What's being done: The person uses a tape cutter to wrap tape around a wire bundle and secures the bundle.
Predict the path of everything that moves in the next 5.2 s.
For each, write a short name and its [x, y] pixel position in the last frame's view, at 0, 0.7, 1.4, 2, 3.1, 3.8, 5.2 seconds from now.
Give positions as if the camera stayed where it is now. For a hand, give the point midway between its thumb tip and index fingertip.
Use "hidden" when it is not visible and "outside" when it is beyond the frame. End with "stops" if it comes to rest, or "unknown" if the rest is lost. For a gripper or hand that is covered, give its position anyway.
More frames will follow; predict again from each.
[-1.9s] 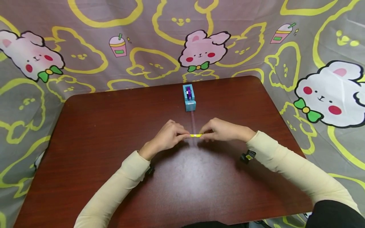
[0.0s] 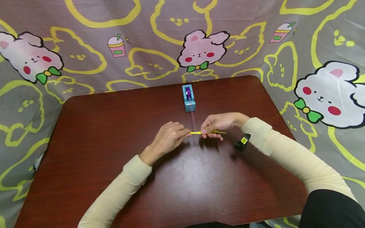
yellow wire bundle: [196, 133] [196, 130] [194, 130] [193, 129] [194, 127] [194, 127] [191, 125]
left hand: [190, 135] [190, 131] [189, 130] [189, 133] [185, 130] [186, 129] [187, 124]
right hand: [204, 136] [203, 134] [205, 132] [203, 130] [199, 127] [201, 131] [206, 125]

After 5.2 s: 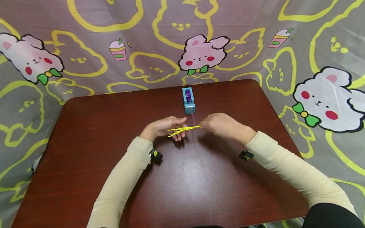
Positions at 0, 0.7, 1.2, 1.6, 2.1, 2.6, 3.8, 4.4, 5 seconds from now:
right hand: [206, 128] [204, 127] [200, 131] [197, 122] [199, 130] [200, 130] [202, 123] [200, 124] [198, 118]

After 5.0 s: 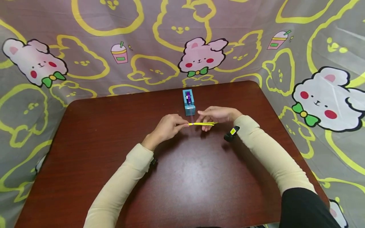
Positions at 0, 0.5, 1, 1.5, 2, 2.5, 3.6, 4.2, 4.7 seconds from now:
right hand: [198, 119] [198, 127] [198, 128] [199, 126] [202, 126] [200, 123] [195, 116] [196, 124] [196, 126]

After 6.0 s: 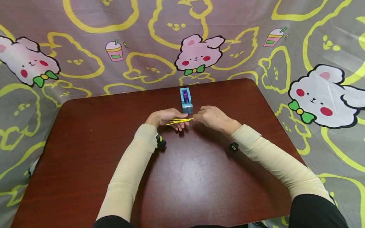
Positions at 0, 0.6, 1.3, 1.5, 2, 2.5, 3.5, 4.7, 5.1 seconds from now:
yellow wire bundle: [188, 120] [188, 118] [191, 117] [190, 117] [189, 117] [189, 117] [185, 115] [191, 112] [191, 113]
right hand: [195, 121] [193, 121] [191, 112] [190, 116] [192, 120] [193, 119] [191, 115] [191, 110] [193, 115]

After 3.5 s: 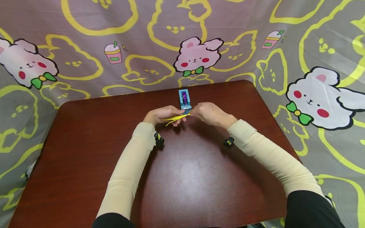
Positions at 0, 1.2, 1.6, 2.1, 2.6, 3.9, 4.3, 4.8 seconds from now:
right hand: [191, 117] [190, 111] [192, 116] [192, 117] [193, 115] [190, 113] [189, 108] [190, 112]

